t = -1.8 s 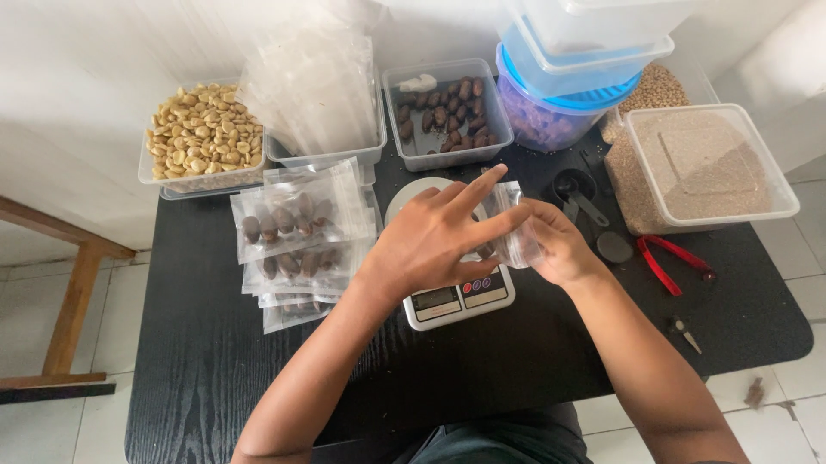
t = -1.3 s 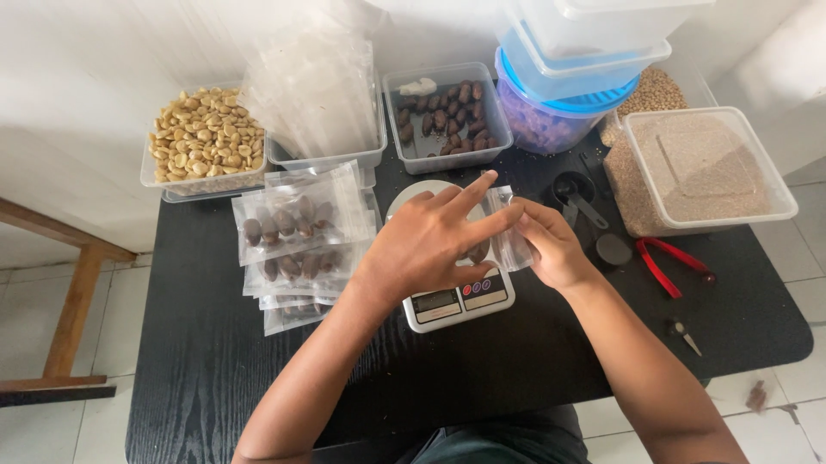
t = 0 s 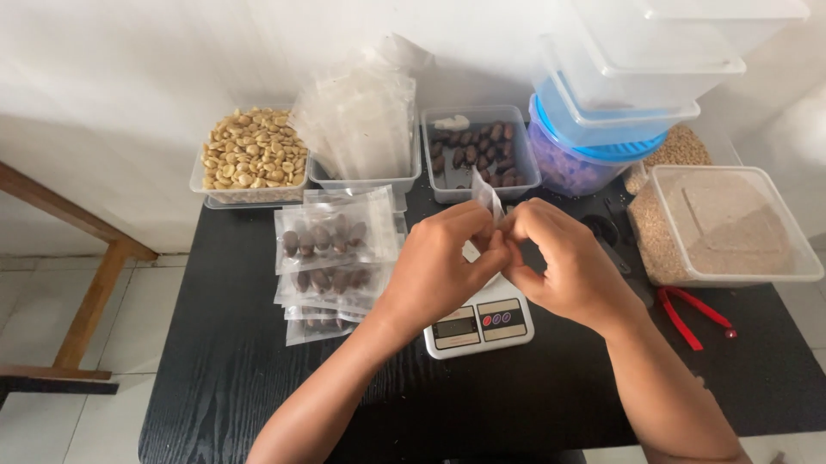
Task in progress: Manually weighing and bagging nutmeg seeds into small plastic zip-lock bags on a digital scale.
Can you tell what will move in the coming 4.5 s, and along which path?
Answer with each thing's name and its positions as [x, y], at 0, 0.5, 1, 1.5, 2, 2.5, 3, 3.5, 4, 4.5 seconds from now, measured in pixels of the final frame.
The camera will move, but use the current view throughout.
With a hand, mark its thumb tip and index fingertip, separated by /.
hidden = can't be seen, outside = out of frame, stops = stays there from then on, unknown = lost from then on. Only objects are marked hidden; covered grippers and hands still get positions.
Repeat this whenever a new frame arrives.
clear zip-lock bag of nutmeg seeds: [488, 229] [480, 230] [480, 226] [467, 207] [451, 216] [467, 219] [493, 227] [486, 222] [483, 236] [466, 216]
left hand: [499, 237]/[487, 255] [491, 240]/[476, 262] [486, 240]/[468, 266] [477, 229]/[454, 258] [484, 241]/[464, 262] [473, 248]/[449, 266] [498, 269]/[503, 177] [480, 263]/[480, 159] [481, 268]/[489, 175] [468, 247]/[462, 166]
right hand: [499, 241]/[515, 258] [492, 249]/[509, 263] [493, 251]/[504, 259] [491, 239]/[490, 245] [490, 253]/[485, 269] [487, 249]/[505, 276] [536, 233]/[528, 255] [533, 219]/[535, 209] [523, 249]/[498, 235] [536, 206]/[509, 191]

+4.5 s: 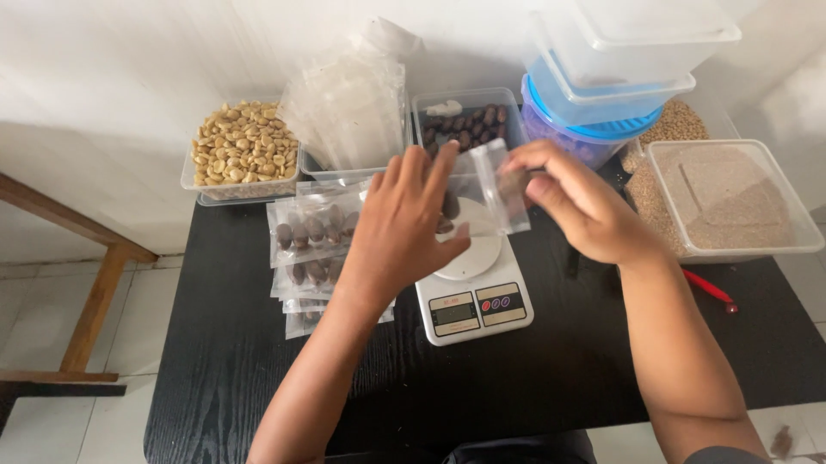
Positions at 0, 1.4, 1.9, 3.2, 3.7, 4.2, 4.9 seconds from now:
clear zip-lock bag of nutmeg seeds: [460, 200] [486, 237] [483, 236] [490, 187] [464, 225] [455, 230] [463, 232]
left hand: [463, 232]/[453, 148] [480, 183]/[496, 202] [494, 194]/[494, 209] [477, 257]/[450, 175] [444, 271]/[440, 209] [438, 245]/[430, 191] [458, 260]/[454, 217]
right hand: [530, 186]/[502, 173] [520, 182]/[521, 196] [503, 190]/[501, 204] [551, 165]/[545, 155] [516, 228]/[513, 210] [527, 213]/[532, 207] [516, 209]/[518, 232]

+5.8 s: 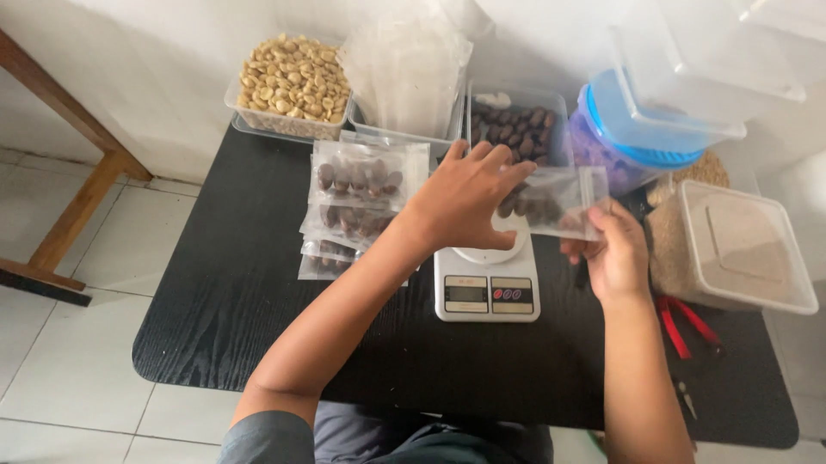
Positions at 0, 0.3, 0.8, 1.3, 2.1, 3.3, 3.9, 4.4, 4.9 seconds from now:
clear zip-lock bag of nutmeg seeds: [536, 204] [532, 206] [491, 215] [490, 214] [487, 218] [365, 167] stops
clear zip-lock bag: hidden hidden hidden hidden hidden hidden [429, 65] [496, 106] [508, 137]
left hand: [507, 235]/[530, 169] [492, 240]/[513, 180] [458, 249]/[482, 188] [475, 234]/[483, 181] [460, 254]/[478, 194] [390, 116]/[392, 87] [408, 88]/[408, 47] [518, 151]/[529, 41] [525, 178]/[534, 82]
right hand: [592, 212]/[584, 212] [590, 211]/[583, 215] [541, 222]/[539, 241] [571, 202]/[564, 235] [541, 222]/[544, 242] [444, 122]/[455, 114] [460, 72]/[462, 66] [533, 106]/[531, 109] [567, 129]/[541, 123]

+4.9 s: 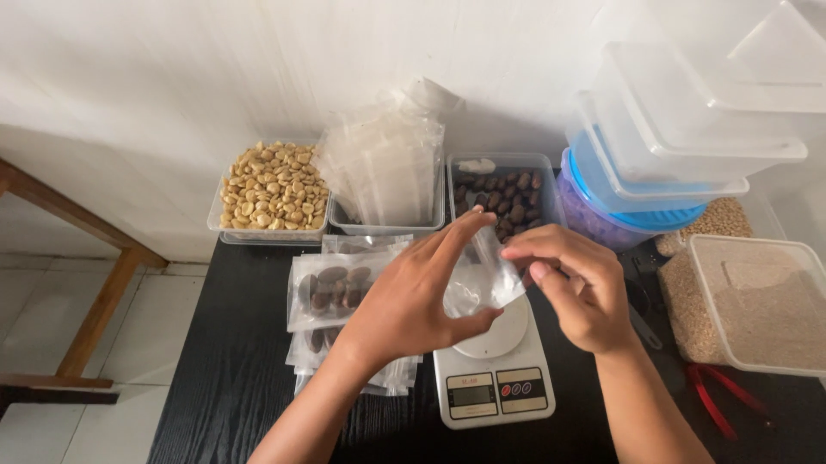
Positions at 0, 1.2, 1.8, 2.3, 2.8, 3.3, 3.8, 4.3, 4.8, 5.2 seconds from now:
clear zip-lock bag: [475, 277] [470, 301] [465, 293] [465, 299] [467, 302] [461, 316] [465, 318] [465, 257] [462, 250] [460, 244]
left hand: [500, 318]/[493, 220] [505, 341]/[518, 271] [505, 335]/[494, 254] [503, 362]/[485, 266] [502, 368]/[482, 261] [491, 396]/[483, 283] [484, 387]/[497, 281] [497, 290]/[479, 229] [493, 250]/[454, 218] [493, 250]/[445, 213]
right hand: [537, 264]/[509, 257] [509, 295]/[510, 294] [499, 290]/[506, 291] [498, 285]/[493, 293] [487, 300]/[509, 310] [471, 343]/[467, 321] [470, 369]/[458, 322] [534, 264]/[517, 254] [495, 216]/[488, 204] [454, 210]/[459, 190]

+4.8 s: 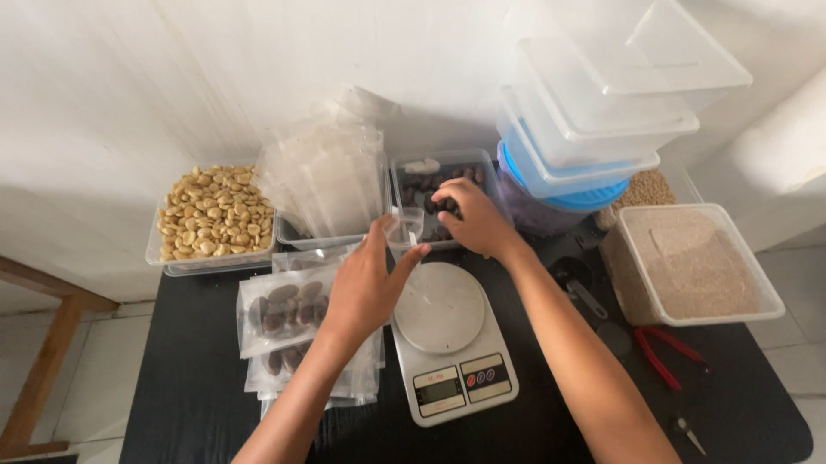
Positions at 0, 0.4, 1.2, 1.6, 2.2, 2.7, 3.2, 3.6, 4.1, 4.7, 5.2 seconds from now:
clear zip-lock bag: [407, 251] [404, 246] [400, 245] [396, 244] [394, 244] [391, 242] [390, 241] [388, 236] [398, 254] [426, 278] [423, 271]
handful of dark brown nutmeg seeds: hidden [420, 202] [427, 224] [432, 233] [431, 234] [433, 235] [433, 230] [453, 201] [484, 173] [494, 245] [500, 239]
left hand: [433, 248]/[396, 221] [435, 248]/[388, 218] [430, 250]/[375, 212] [427, 245]/[370, 207] [426, 245]/[369, 205] [420, 240]/[369, 205] [422, 240]/[369, 203] [418, 238]/[366, 197] [437, 275]/[393, 200] [465, 313]/[434, 224] [464, 305]/[431, 219]
right hand: [441, 214]/[432, 203] [404, 213]/[407, 193] [414, 218]/[415, 211] [414, 242]/[414, 230] [409, 236]/[416, 245] [414, 235]/[422, 251] [413, 219]/[417, 234] [432, 188]/[435, 202] [478, 159]/[470, 165] [456, 250]/[454, 247] [468, 242]/[475, 228]

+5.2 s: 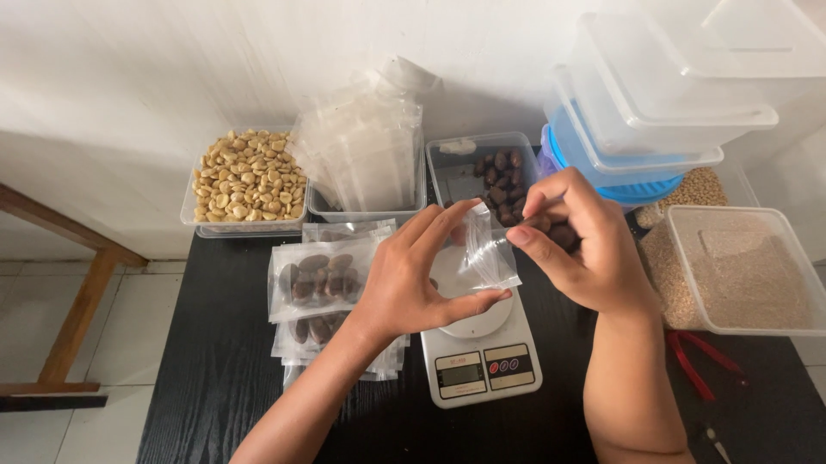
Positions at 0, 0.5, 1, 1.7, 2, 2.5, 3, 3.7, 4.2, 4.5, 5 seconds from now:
clear zip-lock bag: [466, 258] [468, 261] [473, 266] [485, 277] [487, 281] [488, 281] [459, 262] [451, 282] stops
handful of dark brown nutmeg seeds: [551, 231] [555, 248] [543, 244] [574, 255] [566, 254] [485, 282] [449, 262] [445, 292] [449, 281] stops
left hand: [506, 297]/[479, 203] [511, 303]/[481, 208] [512, 310]/[485, 216] [521, 314]/[499, 229] [524, 323]/[501, 235] [527, 324]/[502, 239] [497, 269]/[460, 226] [476, 251]/[463, 246] [461, 239]/[456, 249] [472, 244]/[468, 254] [470, 243]/[469, 256]
right hand: [516, 231]/[525, 216] [552, 210]/[534, 215] [515, 234]/[514, 215] [644, 192]/[591, 226] [632, 178]/[588, 217] [632, 177]/[593, 216] [494, 224]/[500, 216] [477, 253]/[473, 248] [480, 238]/[474, 243] [484, 234]/[486, 244] [481, 245]/[477, 248]

